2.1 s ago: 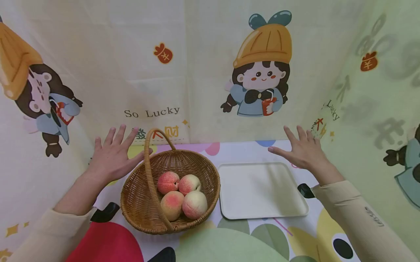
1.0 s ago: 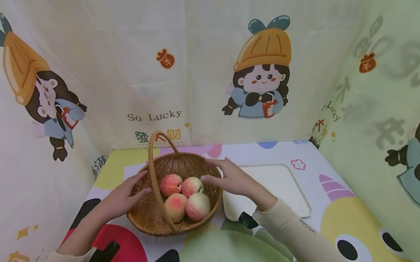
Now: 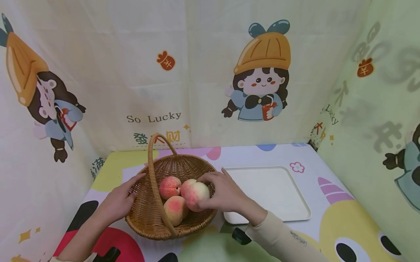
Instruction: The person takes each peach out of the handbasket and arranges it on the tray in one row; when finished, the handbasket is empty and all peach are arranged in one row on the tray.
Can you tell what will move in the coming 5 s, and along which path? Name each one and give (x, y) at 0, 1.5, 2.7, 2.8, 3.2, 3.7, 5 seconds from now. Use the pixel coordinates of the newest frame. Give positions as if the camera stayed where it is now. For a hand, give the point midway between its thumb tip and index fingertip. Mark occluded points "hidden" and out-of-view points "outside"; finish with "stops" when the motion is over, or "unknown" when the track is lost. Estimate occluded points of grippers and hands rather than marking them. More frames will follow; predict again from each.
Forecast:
pale pink and cream peach: (198, 196) (232, 187) stops
pink and pale green peach: (188, 187) (188, 187) (188, 187) (188, 187) (188, 187) (189, 190) (215, 161)
right hand: (195, 195) (235, 182) (217, 156) (213, 152) (193, 157) (184, 188) (213, 163)

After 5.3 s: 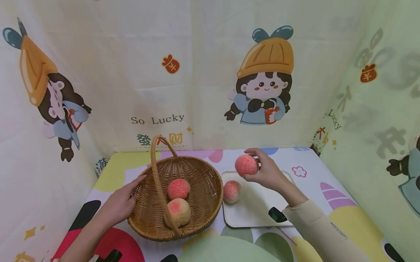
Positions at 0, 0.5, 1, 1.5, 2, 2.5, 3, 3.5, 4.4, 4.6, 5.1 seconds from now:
pink and pale green peach: (246, 166) (258, 186) (260, 192) (252, 190) stops
yellow peach with pink blush: (178, 213) (178, 213) (178, 213) (178, 213) (178, 213) (178, 213) (178, 213) (179, 214) (184, 213) (185, 206) (210, 178)
right hand: (243, 166) (256, 187) (259, 192) (252, 191) (229, 173) (190, 177) (176, 201) (177, 216) (183, 215) (185, 208) (210, 176)

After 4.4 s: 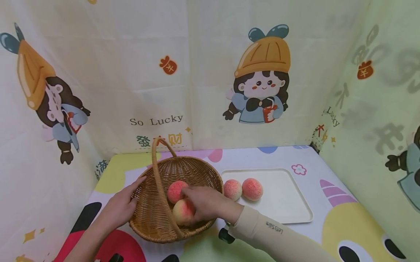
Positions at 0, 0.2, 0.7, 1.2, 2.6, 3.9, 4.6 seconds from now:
yellow peach with pink blush: (184, 213) (185, 206) (209, 177) (258, 168) (271, 187) stops
reddish pink peach: (177, 191) (177, 191) (177, 191) (177, 191) (177, 191) (177, 191) (177, 211)
right hand: (183, 215) (185, 208) (209, 175) (259, 166) (273, 187) (174, 186) (180, 209)

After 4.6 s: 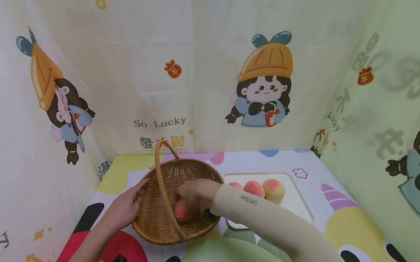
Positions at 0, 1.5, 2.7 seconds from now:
reddish pink peach: (186, 210) (195, 188) (297, 183)
right hand: (182, 210) (194, 189) (294, 182)

